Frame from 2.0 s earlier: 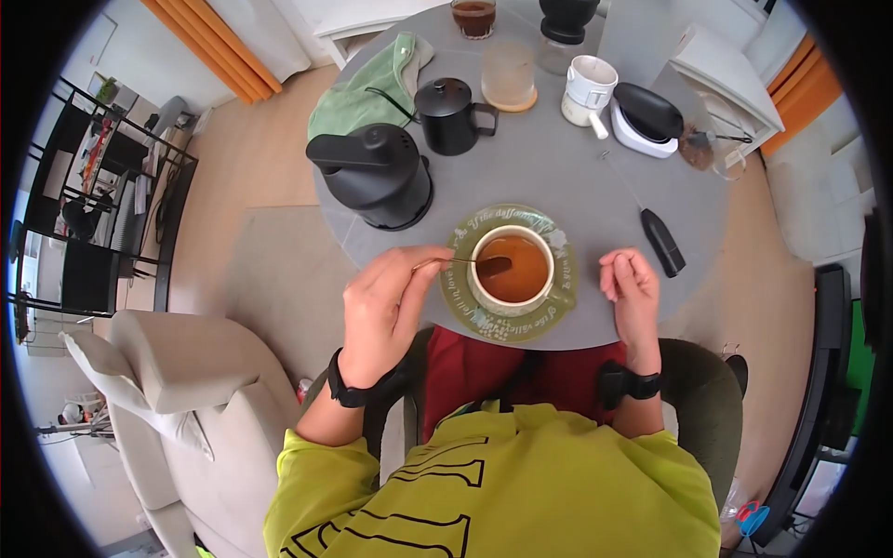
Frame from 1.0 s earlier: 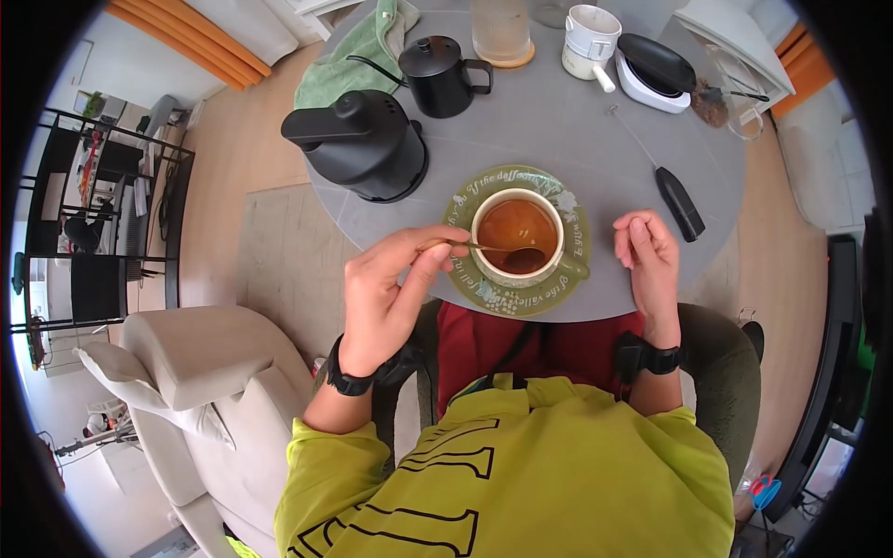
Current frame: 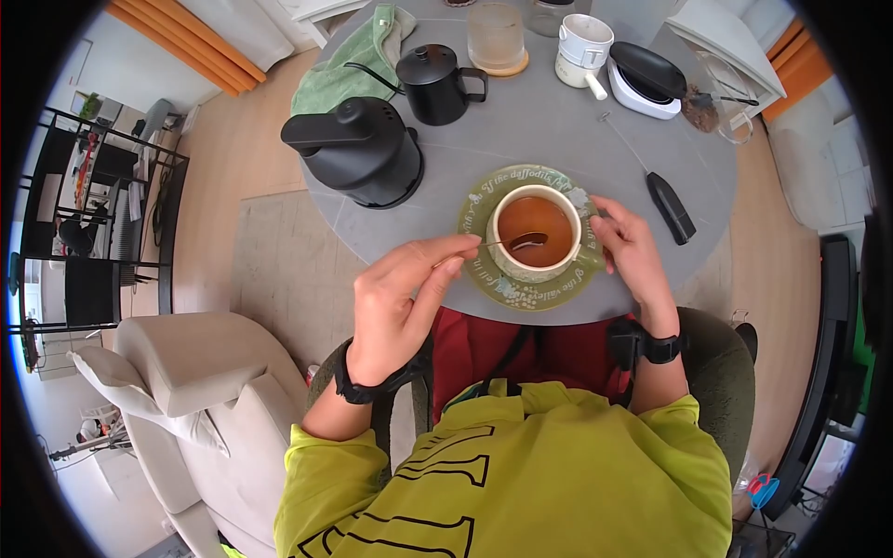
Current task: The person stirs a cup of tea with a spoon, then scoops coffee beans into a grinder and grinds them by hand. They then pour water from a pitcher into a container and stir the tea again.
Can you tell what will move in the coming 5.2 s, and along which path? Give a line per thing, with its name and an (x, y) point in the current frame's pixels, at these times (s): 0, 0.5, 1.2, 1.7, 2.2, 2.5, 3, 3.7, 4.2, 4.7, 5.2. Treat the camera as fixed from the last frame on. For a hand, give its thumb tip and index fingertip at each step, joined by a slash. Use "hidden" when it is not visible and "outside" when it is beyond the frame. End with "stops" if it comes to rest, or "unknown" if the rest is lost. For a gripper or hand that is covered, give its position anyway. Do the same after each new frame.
gold spoon: (500, 243) (512, 220) (532, 208) (525, 240) (504, 220) (518, 250) (497, 221) (501, 214) (510, 240) (483, 251) (480, 248)
left hand: (453, 262)/(467, 242) (461, 233)/(473, 215) (488, 208)/(499, 199) (484, 229)/(494, 221) (451, 234)/(463, 221) (475, 245)/(488, 230) (454, 230)/(463, 215) (457, 225)/(468, 212) (457, 245)/(467, 230) (412, 288)/(421, 272) (401, 292)/(415, 269)
right hand: (595, 220)/(581, 206) (619, 217)/(611, 203) (620, 227)/(611, 215) stops

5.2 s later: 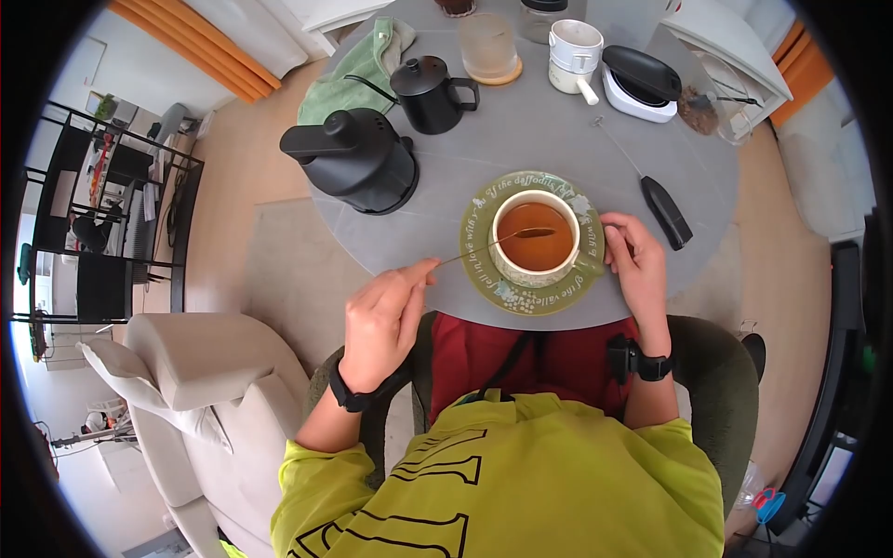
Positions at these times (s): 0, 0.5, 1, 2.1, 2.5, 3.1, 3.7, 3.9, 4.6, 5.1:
gold spoon: (491, 244) (501, 247) (506, 253) (513, 254) (515, 252) (465, 198) (482, 215) (488, 217) (495, 217) (495, 217)
left hand: (418, 284)/(432, 263) (418, 289)/(431, 266) (426, 280)/(438, 266) (425, 282)/(438, 268) (426, 281)/(441, 268) (397, 249)/(409, 237) (437, 259)/(439, 245) (451, 267)/(444, 249) (436, 261)/(416, 234) (413, 260)/(393, 232)

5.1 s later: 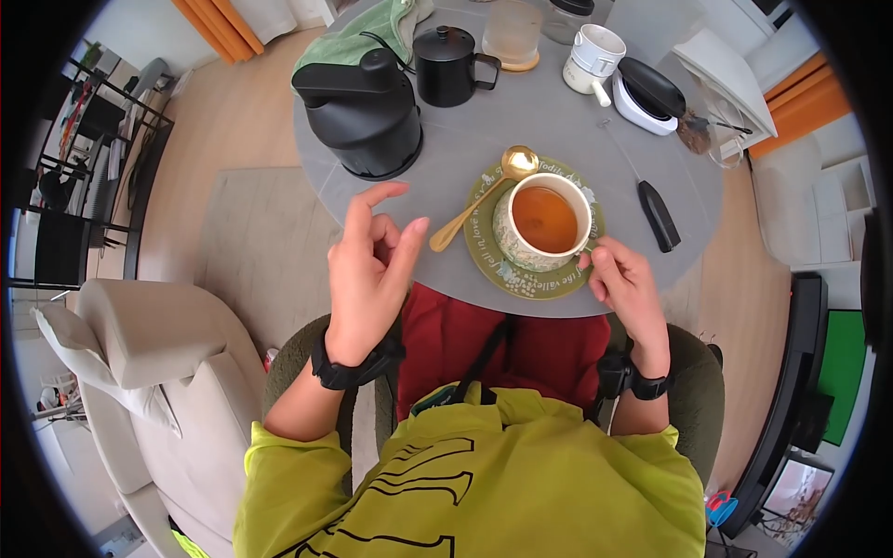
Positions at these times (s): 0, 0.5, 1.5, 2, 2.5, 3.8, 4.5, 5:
patterned teacup with green handle: (544, 220) (550, 219) (584, 217) (586, 218) (597, 224) (644, 202) (644, 191) (644, 192)
left hand: (420, 225)/(401, 192) (431, 226)/(422, 197) (440, 219)/(425, 250) (436, 219)/(412, 252) (429, 219)/(404, 254) (419, 215)/(399, 252) (426, 216)/(405, 254) (427, 217)/(406, 253)
right hand: (593, 247)/(586, 271) (606, 233)/(601, 271) (658, 232)/(648, 275) (659, 234)/(650, 276) (678, 245)/(662, 284) (761, 244)/(704, 255) (747, 228)/(713, 254) (746, 227)/(707, 256)

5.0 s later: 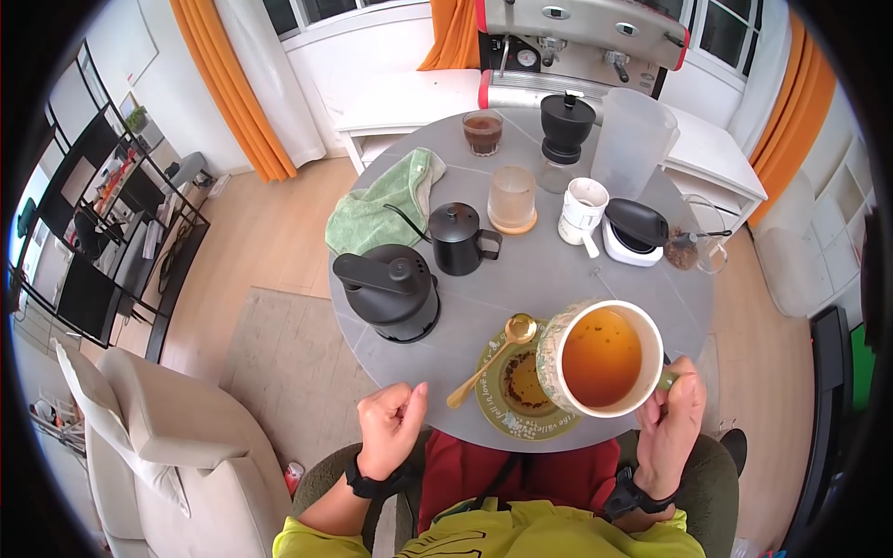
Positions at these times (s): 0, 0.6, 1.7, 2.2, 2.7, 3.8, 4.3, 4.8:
patterned teacup with green handle: (599, 357) (592, 362) (585, 354) stops
right hand: (694, 370)/(661, 400) (680, 373)/(650, 399) (672, 365)/(647, 397) (670, 364)/(648, 399) (665, 363)/(647, 398) stops

